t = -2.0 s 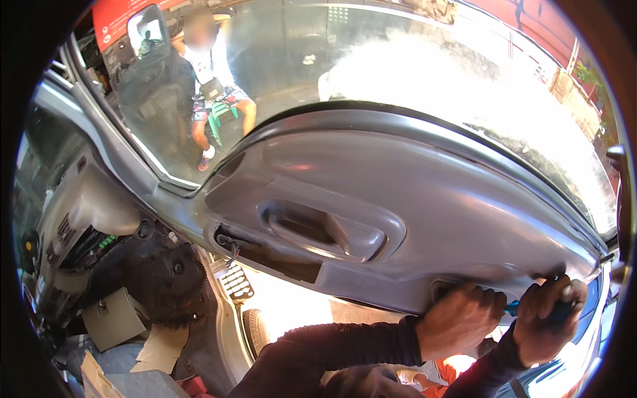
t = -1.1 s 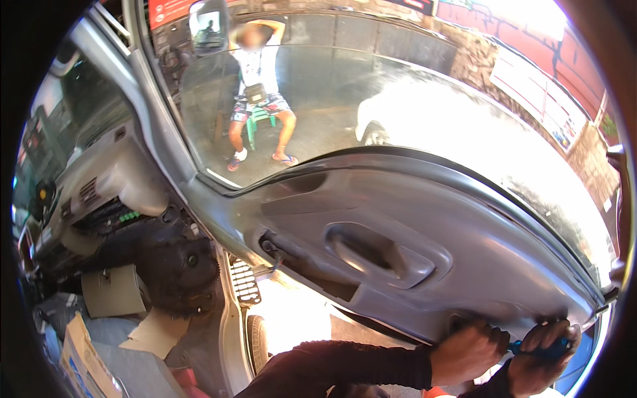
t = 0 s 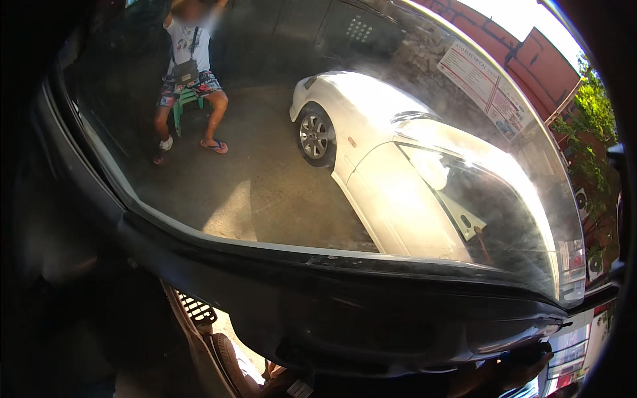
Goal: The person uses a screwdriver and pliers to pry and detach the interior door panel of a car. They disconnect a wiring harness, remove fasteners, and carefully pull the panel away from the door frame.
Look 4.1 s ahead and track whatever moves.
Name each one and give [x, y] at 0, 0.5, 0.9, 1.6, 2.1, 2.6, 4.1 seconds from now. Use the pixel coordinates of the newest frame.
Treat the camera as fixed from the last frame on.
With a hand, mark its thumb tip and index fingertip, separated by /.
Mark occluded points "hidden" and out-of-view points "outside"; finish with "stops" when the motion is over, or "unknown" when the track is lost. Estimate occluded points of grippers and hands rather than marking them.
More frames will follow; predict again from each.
blue-handled screwdriver: [503, 358] hidden hidden [506, 354] [514, 352] stops
left hand: [475, 376]/[475, 368] [479, 382]/[478, 373] [480, 378]/[477, 368] [481, 353]/[477, 349] [485, 354]/[485, 343] [503, 360]/[508, 344] [467, 372]/[483, 361]
right hand: [543, 351]/[545, 346] [542, 353]/[545, 346] [537, 348]/[541, 346] [551, 364]/[540, 359] [553, 358]/[542, 353] [519, 358]/[530, 344] [523, 366]/[534, 348]

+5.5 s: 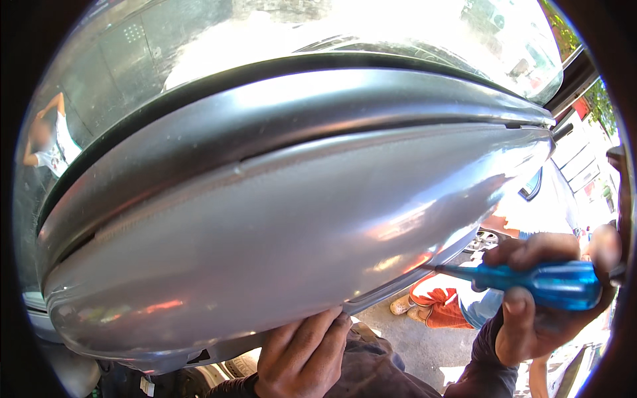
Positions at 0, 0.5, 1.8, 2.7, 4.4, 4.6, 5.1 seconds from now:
blue-handled screwdriver: [513, 280] [465, 287] [435, 287] [483, 257] [471, 248] [440, 246] [258, 394]
left hand: [345, 327]/[346, 314] [349, 333]/[347, 319] [372, 293]/[376, 272] [372, 332]/[363, 322] [428, 289]/[412, 269] [422, 279]/[400, 273] [403, 379]/[387, 371]
right hand: [488, 302]/[585, 232] [432, 312]/[516, 242] [419, 328]/[473, 253] [478, 263]/[499, 210] [532, 387]/[512, 372] [370, 363]/[356, 356] [225, 379]/[226, 377]

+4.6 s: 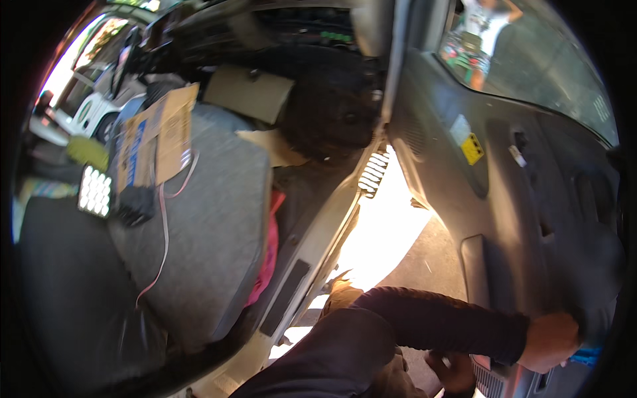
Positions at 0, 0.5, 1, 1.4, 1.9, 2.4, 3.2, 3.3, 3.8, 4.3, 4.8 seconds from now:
blue-handled screwdriver: [583, 355] [568, 262] [467, 119] [454, 102] [430, 75] [451, 103] [583, 305] [571, 308] stops
yellow-handled cutting pliers: hidden hidden [322, 159] [325, 163] [346, 166] [378, 215] [439, 328] [436, 325] [443, 335] [437, 342] [456, 363]
left hand: [556, 363]/[560, 348] [557, 363]/[566, 348] [475, 139]/[466, 127] [456, 122]/[447, 103] [434, 102]/[427, 87] [468, 147]/[475, 127] [571, 326]/[593, 306] [560, 332]/[578, 309] [552, 340]/[563, 323] [551, 337]/[564, 320] [556, 332]/[564, 325]
right hand: [426, 358]/[432, 343] [360, 198]/[359, 198] [330, 173]/[334, 148] [329, 170]/[330, 153] [347, 151]/[352, 140] [431, 258]/[409, 239] [425, 342]/[438, 325] [426, 341]/[431, 329] [435, 346]/[444, 330] [430, 351]/[450, 335] [443, 385]/[465, 362]

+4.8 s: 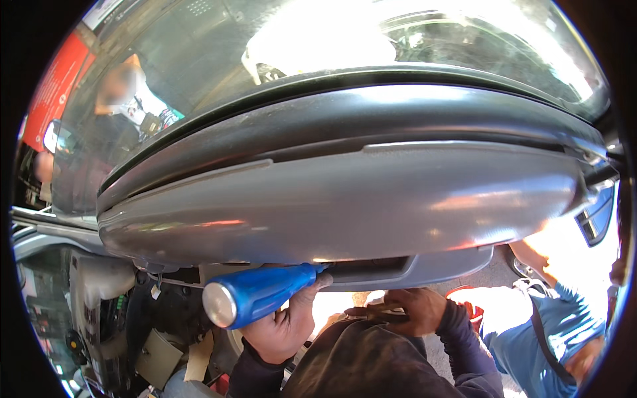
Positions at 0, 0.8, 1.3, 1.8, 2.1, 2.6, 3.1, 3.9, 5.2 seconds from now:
blue-handled screwdriver: [274, 287] [350, 242] [364, 235] [367, 233] [370, 236] [370, 234] [378, 233] [375, 238] [410, 157]
yellow-handled cutting pliers: [376, 312] [374, 325] [482, 279] [578, 292] [442, 268] [441, 265] [526, 314] [491, 244] outside
left hand: [318, 278]/[307, 272] [345, 259]/[331, 253] [351, 259]/[335, 257] [354, 260]/[335, 258] [356, 259]/[338, 259] [358, 261]/[341, 259] [358, 260]/[340, 257] [359, 262]/[341, 257] [387, 217]/[375, 206]
right hand: [393, 330]/[381, 302] [491, 347]/[578, 250] [545, 324]/[569, 242] [549, 326]/[612, 208] [563, 296]/[600, 170] [576, 298]/[607, 198] [563, 282]/[593, 195] [574, 256]/[610, 157] outside/[213, 397]

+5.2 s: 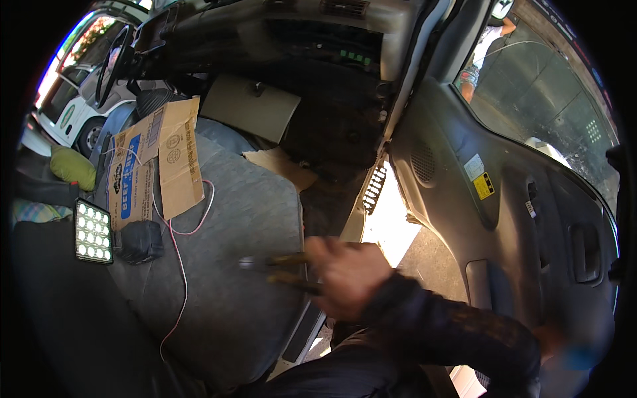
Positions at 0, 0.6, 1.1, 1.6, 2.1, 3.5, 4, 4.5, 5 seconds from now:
blue-handled screwdriver: [577, 356] [564, 364] [563, 357] [557, 366] [554, 368] [559, 363] [553, 370] stops
left hand: [548, 356]/[551, 348] [547, 363]/[550, 354] [539, 362]/[550, 354] [533, 372]/[545, 361] [534, 370]/[545, 360] [533, 367]/[546, 359] [528, 374]/[543, 364] [529, 370]/[546, 360] [535, 369]/[546, 360]

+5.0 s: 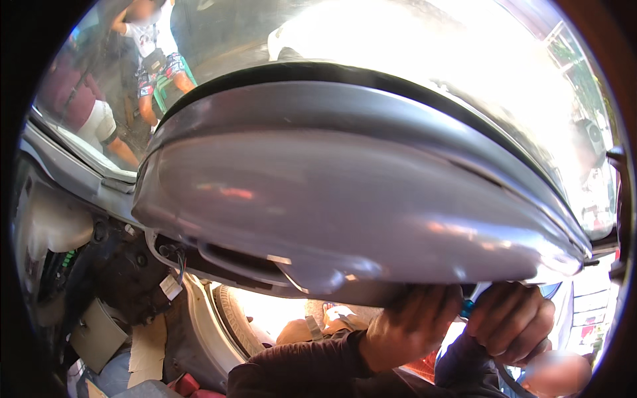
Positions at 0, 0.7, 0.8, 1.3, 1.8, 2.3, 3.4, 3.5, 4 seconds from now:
blue-handled screwdriver: [468, 308] [479, 292] [463, 300] [459, 301] [460, 309] [482, 300] [474, 286] [477, 279] [466, 277]
left hand: [441, 305]/[449, 284] [433, 294]/[445, 277] [430, 301]/[440, 285] [428, 303]/[438, 286] [429, 311]/[439, 295] [443, 297]/[449, 274] [442, 283]/[451, 264] stops
right hand: [549, 339]/[523, 336] [546, 332]/[531, 297] [550, 338]/[527, 310] [561, 337]/[525, 321] [550, 351]/[527, 315] [568, 317]/[541, 287] [574, 306]/[547, 296] [575, 308]/[548, 301] [559, 304]/[535, 283]

